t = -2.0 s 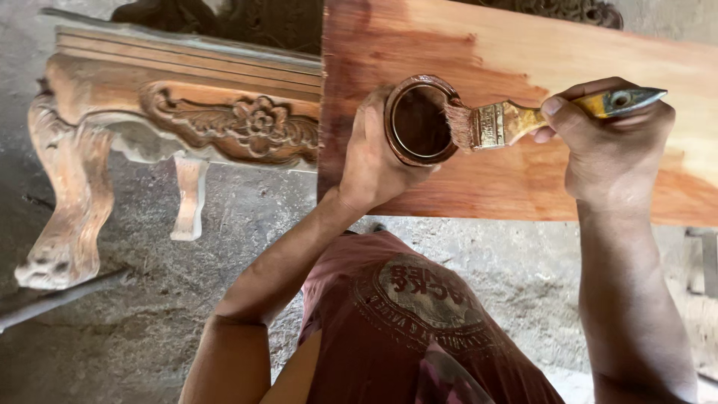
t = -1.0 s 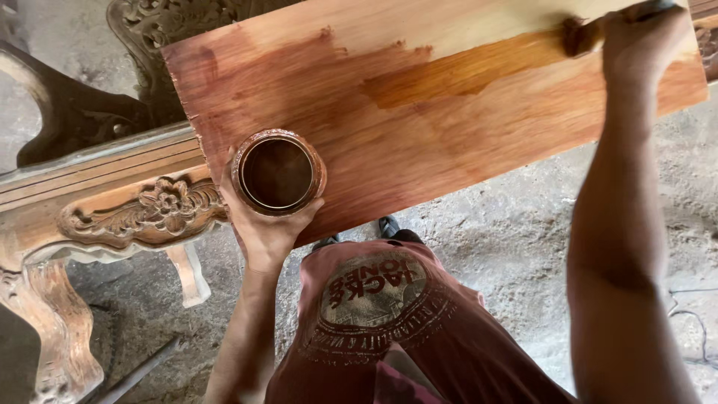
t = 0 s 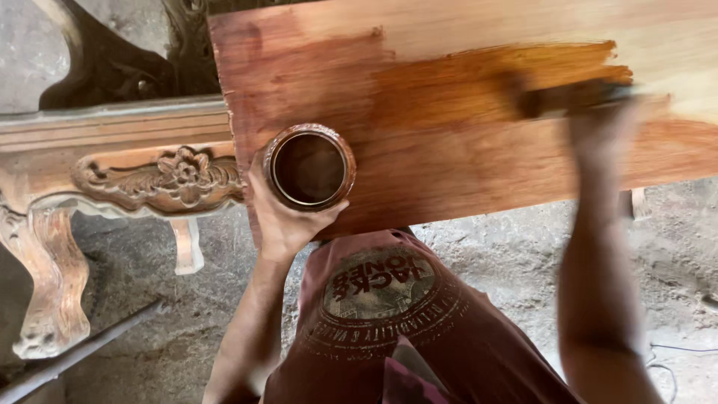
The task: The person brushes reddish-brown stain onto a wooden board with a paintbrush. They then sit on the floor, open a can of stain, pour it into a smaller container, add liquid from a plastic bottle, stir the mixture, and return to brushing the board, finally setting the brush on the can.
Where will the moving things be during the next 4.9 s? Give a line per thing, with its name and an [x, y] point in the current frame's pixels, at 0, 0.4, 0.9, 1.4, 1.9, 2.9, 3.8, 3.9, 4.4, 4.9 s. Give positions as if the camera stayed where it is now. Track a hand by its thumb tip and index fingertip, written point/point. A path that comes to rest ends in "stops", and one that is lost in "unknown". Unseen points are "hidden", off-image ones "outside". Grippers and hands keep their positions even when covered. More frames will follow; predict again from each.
round can of reddish-brown stain: [310, 167] [314, 167] [323, 166] [332, 165] [339, 163] [333, 176] [283, 169] [283, 168] [289, 178] [348, 161]
stained paintbrush with yellow, dark-tipped handle: [567, 97] [377, 54] [348, 16] outside outside outside [460, 78] [474, 88] [544, 140] [607, 123]
left hand: [346, 202]/[266, 146] [348, 199]/[270, 145] [355, 199]/[285, 147] [360, 200]/[294, 143] [365, 200]/[291, 140] [357, 211]/[281, 152] [323, 201]/[243, 152] [324, 201]/[245, 151] [328, 213]/[247, 162] [388, 196]/[308, 143]
right hand: [613, 85]/[589, 95] [404, 59]/[410, 58] [365, 20]/[375, 17] outside outside outside [589, 5]/[606, 5] [641, 22]/[652, 24] [528, 136]/[543, 147] [589, 119]/[601, 119]

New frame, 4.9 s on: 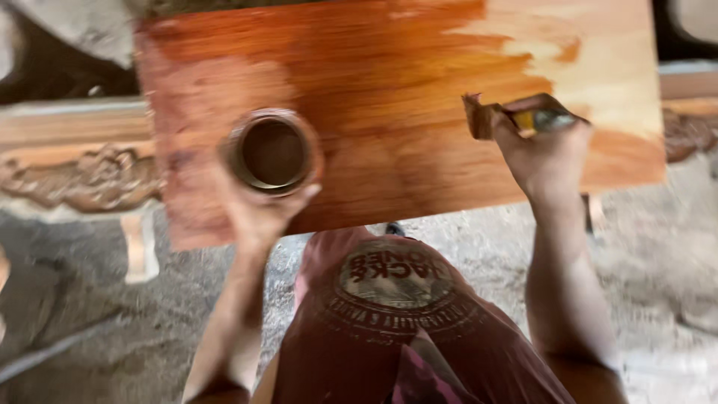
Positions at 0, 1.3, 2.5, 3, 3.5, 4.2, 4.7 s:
round can of reddish-brown stain: [274, 154] [361, 146] [349, 152] [350, 150] [343, 152] [331, 157] [332, 156]
stained paintbrush with yellow, dark-tipped handle: [518, 119] [486, 115] [387, 1] [336, 3] [426, 4] outside [508, 10]
left hand: [316, 188]/[233, 137] [392, 176]/[324, 128] [382, 187]/[313, 130] [383, 183]/[316, 130] [380, 188]/[305, 132] [368, 192]/[294, 140] [369, 188]/[296, 140]
right hand: [503, 115]/[513, 116] [493, 108]/[498, 97] outside/[393, 5] outside/[354, 8] [442, 1]/[449, 4] outside [521, 8]/[525, 18]

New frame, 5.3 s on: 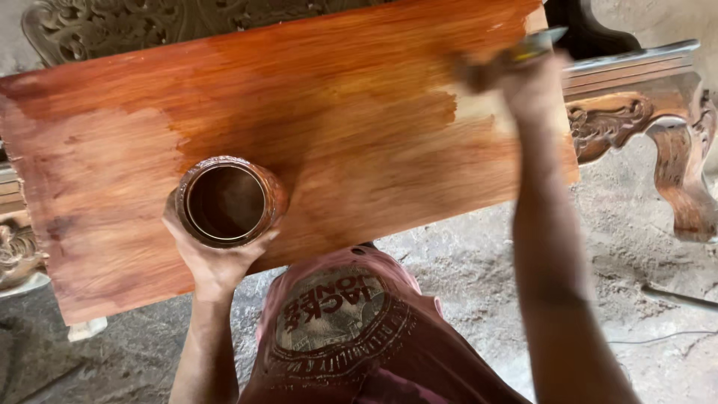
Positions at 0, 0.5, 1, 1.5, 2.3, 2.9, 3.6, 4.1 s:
round can of reddish-brown stain: [230, 202] [228, 205] [250, 201] [329, 182] [337, 170] [342, 175] [332, 183] [329, 180]
stained paintbrush with yellow, dark-tipped handle: [508, 58] [537, 95] [564, 104] [531, 80] [337, 195] [518, 142] [548, 60] hidden
left hand: [278, 231]/[184, 193] [276, 232]/[175, 192] [297, 234]/[207, 185] [360, 224]/[296, 155] [369, 208]/[314, 146] [370, 218]/[319, 157] [360, 222]/[295, 157] [360, 222]/[296, 153]
right hand: [508, 56]/[503, 63] [537, 88]/[532, 87] [556, 90]/[545, 97] [512, 75]/[503, 78] [320, 189]/[323, 191] [519, 139]/[523, 139] [546, 43]/[560, 38] unknown

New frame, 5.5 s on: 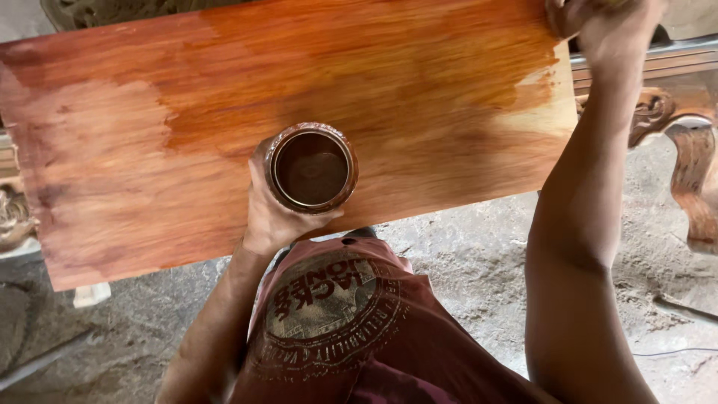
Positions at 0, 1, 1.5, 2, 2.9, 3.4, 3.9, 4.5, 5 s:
round can of reddish-brown stain: [312, 168] [308, 171] [306, 170] [307, 165] [305, 171] [304, 168] [293, 181] [150, 278] [43, 345]
stained paintbrush with yellow, dark-tipped handle: hidden [608, 114] [431, 142] [593, 74] [568, 141] [587, 65] [420, 90] [231, 119] [164, 184]
left hand: [344, 210]/[284, 136] [341, 213]/[277, 144] [336, 214]/[274, 143] [340, 209]/[276, 140] [338, 213]/[272, 143] [336, 212]/[273, 137] [333, 217]/[256, 159] [212, 289]/[97, 285] [98, 353]/[4, 357]

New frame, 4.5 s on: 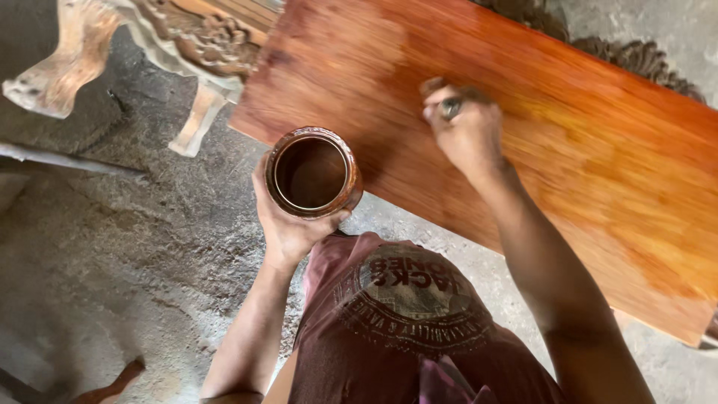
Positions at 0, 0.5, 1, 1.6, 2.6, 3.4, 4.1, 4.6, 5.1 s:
round can of reddish-brown stain: [313, 173] [228, 177] [221, 179] [207, 190] outside outside outside outside outside
stained paintbrush with yellow, dark-tipped handle: [442, 101] [351, 112] outside [366, 127] [91, 216] outside outside outside outside
left hand: [348, 214]/[273, 151] [232, 199]/[161, 153] [220, 193]/[150, 147] [195, 217]/[107, 196] outside outside outside outside outside
right hand: [432, 108]/[428, 105] [342, 122]/[337, 113] outside [363, 134]/[355, 125] [92, 227]/[83, 221] outside outside outside outside

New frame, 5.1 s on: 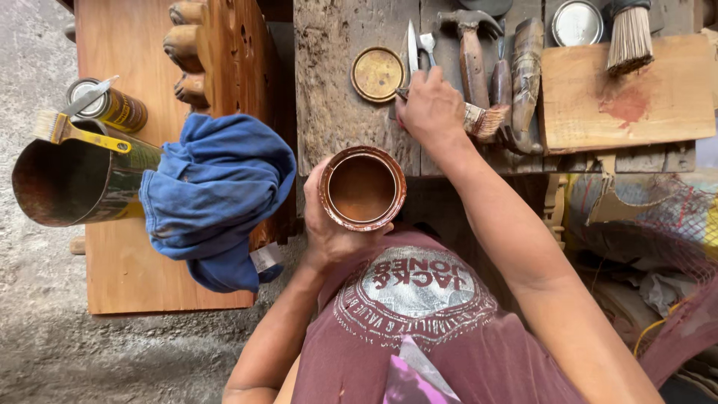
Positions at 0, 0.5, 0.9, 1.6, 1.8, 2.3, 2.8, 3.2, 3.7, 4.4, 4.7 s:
round can of reddish-brown stain: [362, 189] [359, 182] [358, 175] [380, 139] [383, 132] [392, 123] [394, 126] [394, 126] [394, 126] [397, 122] [389, 131]
stained paintbrush with yellow, dark-tipped handle: [452, 110] [473, 84] [442, 101] [443, 98] [443, 84] [432, 74] [430, 76] [460, 64] [501, 118] [433, 74] [411, 103]
round gold metal can lid: [378, 74] [378, 74] [378, 74] [378, 74] [378, 74] [378, 74] [378, 74] [347, 43] [397, 111] stops
red-handled scissors: [414, 70] [432, 55] [438, 59] [437, 44] stops
small dark-handled knife: hidden [405, 54] [405, 54] [405, 54] [405, 54] [405, 54] [405, 45] [433, 56] [454, 85] stops
left hand: [394, 223]/[327, 158] [392, 217]/[322, 151] [389, 209]/[322, 143] [408, 169]/[348, 110] [410, 163]/[351, 102] [418, 157]/[365, 88] [369, 75]/[318, 37] [375, 59]/[337, 13] [418, 154]/[398, 92] [416, 147]/[398, 103] [405, 155]/[351, 118]
right hand: [396, 98]/[422, 82] [437, 51]/[444, 44] [387, 96]/[414, 81] [408, 83]/[418, 79] [415, 67]/[428, 65] [389, 68]/[417, 59] [394, 74]/[419, 67] [436, 49]/[440, 51] [467, 100]/[478, 85] [432, 135]/[424, 115] [414, 147]/[393, 130]

